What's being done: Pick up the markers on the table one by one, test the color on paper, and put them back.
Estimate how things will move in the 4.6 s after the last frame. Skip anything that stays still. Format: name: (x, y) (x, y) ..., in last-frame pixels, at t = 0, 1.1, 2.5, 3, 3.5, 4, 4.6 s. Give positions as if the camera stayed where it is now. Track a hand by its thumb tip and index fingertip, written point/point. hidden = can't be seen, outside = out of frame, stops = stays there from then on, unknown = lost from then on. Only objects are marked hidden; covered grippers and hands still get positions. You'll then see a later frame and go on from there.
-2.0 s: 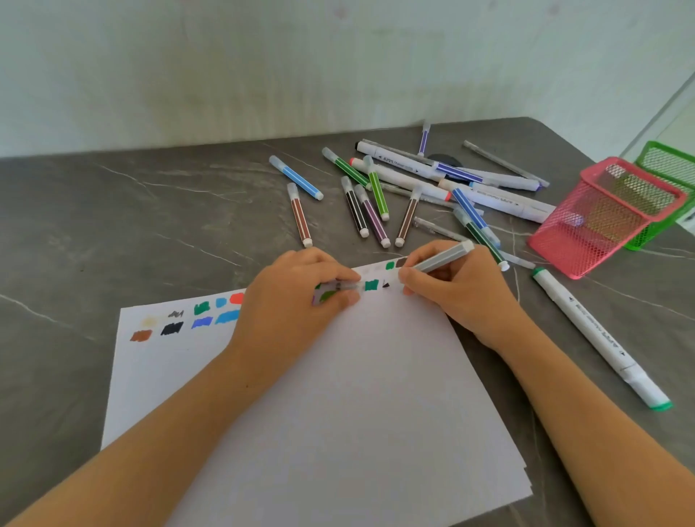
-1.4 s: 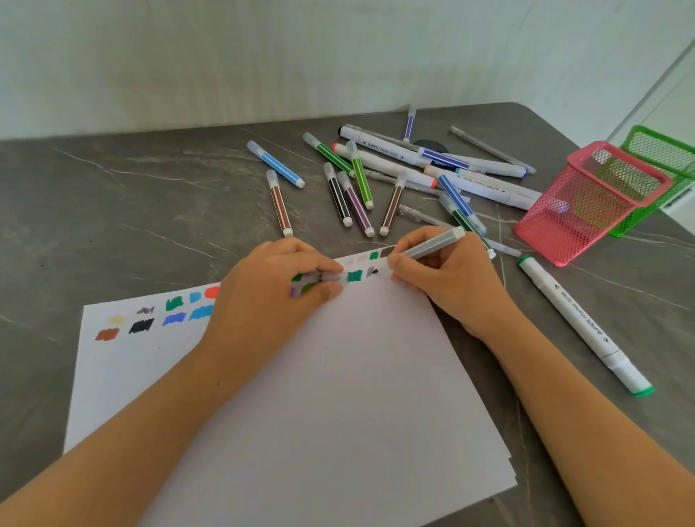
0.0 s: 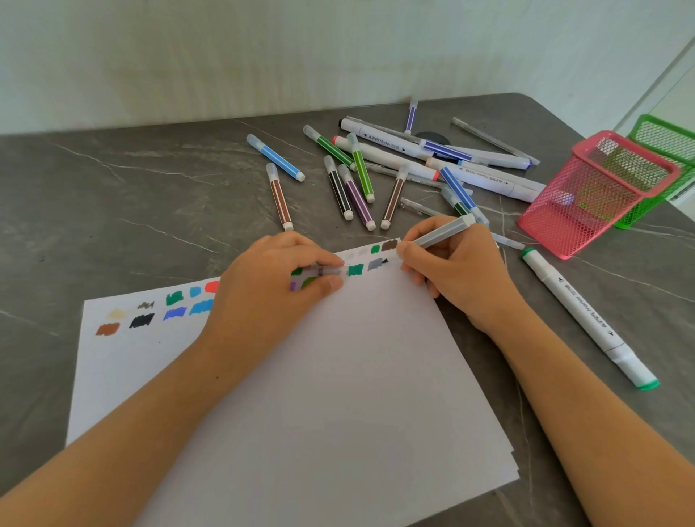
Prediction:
gray marker: (434, 236) (382, 258) (388, 296) (495, 284) (551, 312) (556, 325) (563, 341)
dark green marker: (464, 214) (464, 214) (464, 214) (464, 214) (464, 214) (468, 217) (364, 253)
left hand: (337, 274)/(340, 253) (345, 265)/(343, 254) (356, 283)/(357, 290) (386, 290)/(374, 247) (396, 312)/(393, 243) (392, 311)/(390, 246) (340, 259)/(338, 227)
right hand: (399, 242)/(399, 247) (379, 268)/(366, 255) (376, 295)/(370, 281) (472, 288)/(471, 271) (506, 303)/(509, 284) (477, 228)/(478, 210) (394, 253)/(397, 228)

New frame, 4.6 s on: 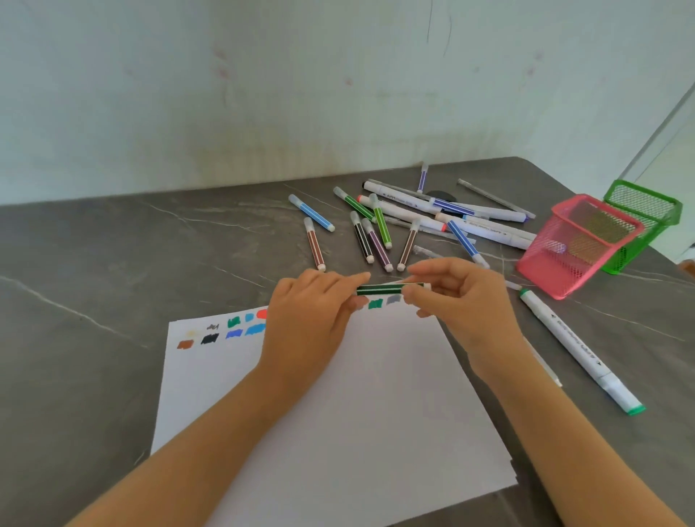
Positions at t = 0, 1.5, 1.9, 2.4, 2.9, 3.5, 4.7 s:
dark green marker: (382, 289) (452, 274) (447, 277) (451, 278) (453, 276) (456, 276) (406, 299)
left hand: (364, 293)/(362, 269) (360, 302)/(365, 290) (357, 306)/(362, 293) (356, 310)/(360, 298) (357, 306)/(361, 294) (358, 306)/(358, 293) (368, 298)/(370, 289)
right hand: (406, 289)/(408, 269) (435, 275)/(430, 276) (431, 276)/(427, 278) (431, 275)/(429, 279) (435, 274)/(431, 278) (439, 272)/(435, 278) (405, 302)/(393, 292)

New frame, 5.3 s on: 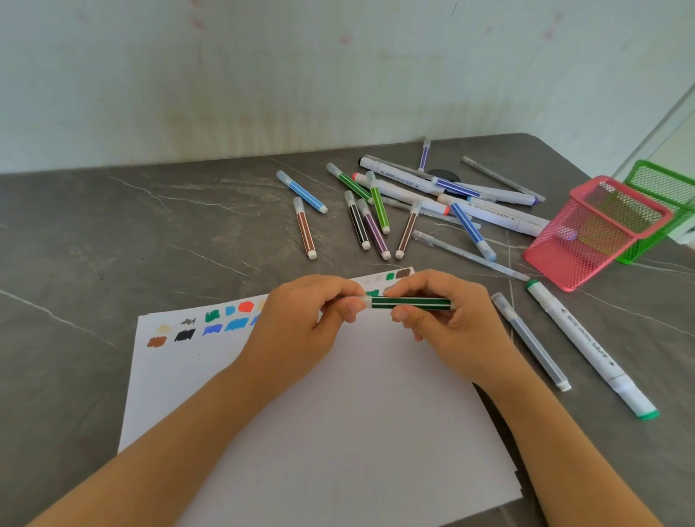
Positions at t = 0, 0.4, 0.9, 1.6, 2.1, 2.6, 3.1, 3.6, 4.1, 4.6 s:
dark green marker: (404, 302) (408, 307) (470, 337) (440, 349) (446, 346) (526, 336) (512, 342) stops
blue marker: (472, 230) (472, 230) (472, 230) (472, 230) (472, 230) (472, 230) (472, 230) (469, 224) (436, 212) (404, 277)
left hand: (361, 292)/(364, 292) (365, 279)/(372, 265) (396, 321)/(396, 275) (399, 334)/(396, 331) (402, 330)/(403, 319) (398, 329)/(381, 285) (393, 329)/(370, 297) (396, 318)/(372, 301) (408, 316)/(386, 271) (381, 306)/(370, 271)
right hand: (390, 309)/(385, 294) (390, 309)/(389, 294) (450, 337)/(447, 317) (414, 348)/(416, 336) (415, 344)/(415, 326) (500, 332)/(504, 321) (497, 309)/(509, 298) (478, 231)/(478, 215) (437, 231)/(448, 194) (389, 278)/(392, 269)

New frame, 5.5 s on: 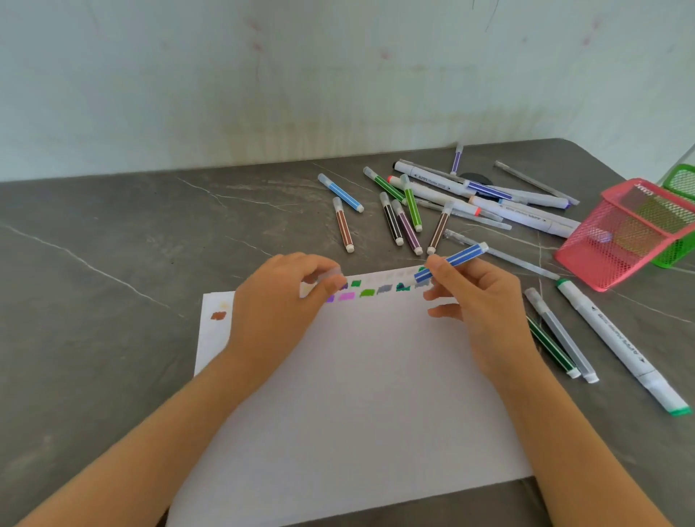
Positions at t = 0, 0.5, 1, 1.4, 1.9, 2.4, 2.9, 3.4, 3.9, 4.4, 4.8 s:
blue marker: (447, 264) (298, 286) (254, 302) (247, 307) (248, 308) (249, 309) (251, 309) (257, 307) (261, 304) (272, 293) (249, 295)
left hand: (343, 272)/(340, 270) (201, 299)/(203, 283) (211, 308)/(208, 292) (211, 309)/(208, 290) (210, 308)/(207, 292) (210, 309)/(208, 292) (210, 309)/(209, 290) (211, 309)/(208, 292) (210, 310)/(208, 291) (208, 304)/(206, 290) (214, 312)/(212, 289)
right hand: (431, 257)/(425, 265) (276, 287)/(271, 291) (229, 310)/(231, 308) (222, 312)/(219, 313) (223, 312)/(219, 312) (225, 311)/(222, 313) (225, 313)/(225, 315) (231, 312)/(232, 314) (236, 311)/(233, 312) (249, 292)/(244, 293) (231, 291)/(229, 289)

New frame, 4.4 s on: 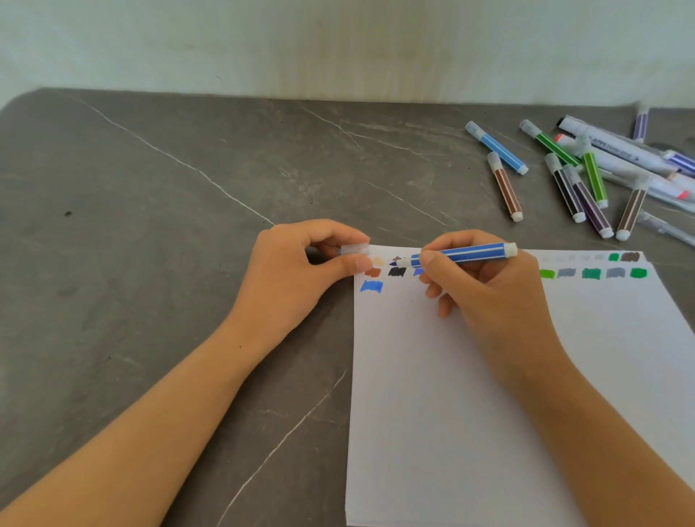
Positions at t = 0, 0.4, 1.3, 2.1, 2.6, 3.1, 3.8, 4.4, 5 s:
blue marker: (458, 255) (440, 254) (431, 271) outside outside outside outside stops
brown marker: (505, 187) (505, 187) (505, 187) (505, 187) (505, 187) (505, 187) (508, 186) (506, 203) (642, 213)
left hand: (368, 256)/(370, 239) (380, 266)/(381, 239) (389, 266)/(384, 260) (544, 311)/(510, 281) (656, 328)/(645, 269) (678, 332)/(645, 268) (556, 212)/(529, 179) (508, 204)/(515, 171) (552, 206)/(562, 165)
right hand: (425, 250)/(422, 250) (425, 246)/(407, 242) (415, 276)/(413, 257) outside outside outside (589, 213)/(601, 169) (590, 225)/(596, 175) (622, 207)/(595, 199)

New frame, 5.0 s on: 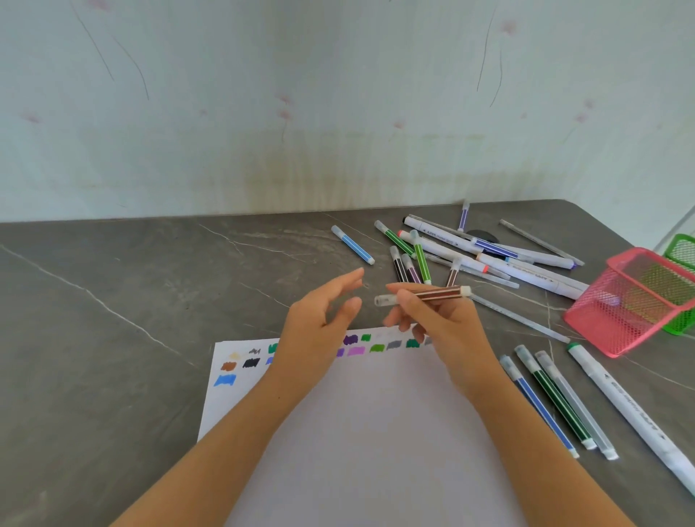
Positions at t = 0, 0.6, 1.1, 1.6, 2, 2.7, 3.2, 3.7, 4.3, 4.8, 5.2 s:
brown marker: (424, 296) (416, 298) (377, 305) (293, 346) (289, 351) (295, 352) (298, 352) (297, 353) (327, 327) (315, 330) (304, 343)
left hand: (359, 297)/(363, 266) (376, 312)/(377, 321) (285, 324)/(287, 311) (255, 341)/(257, 322) (256, 341)/(255, 322) (256, 340)/(256, 321) (255, 339)/(256, 321) (255, 339)/(256, 321) (245, 326)/(248, 310) (245, 329)/(248, 311) (252, 340)/(255, 326)
right hand: (400, 295)/(387, 289) (404, 295)/(393, 299) (358, 311)/(350, 313) (264, 357)/(261, 357) (260, 362)/(255, 361) (262, 363)/(260, 363) (266, 358)/(262, 361) (265, 359)/(260, 363) (297, 328)/(295, 323) (304, 321)/(286, 323) (287, 349)/(283, 334)

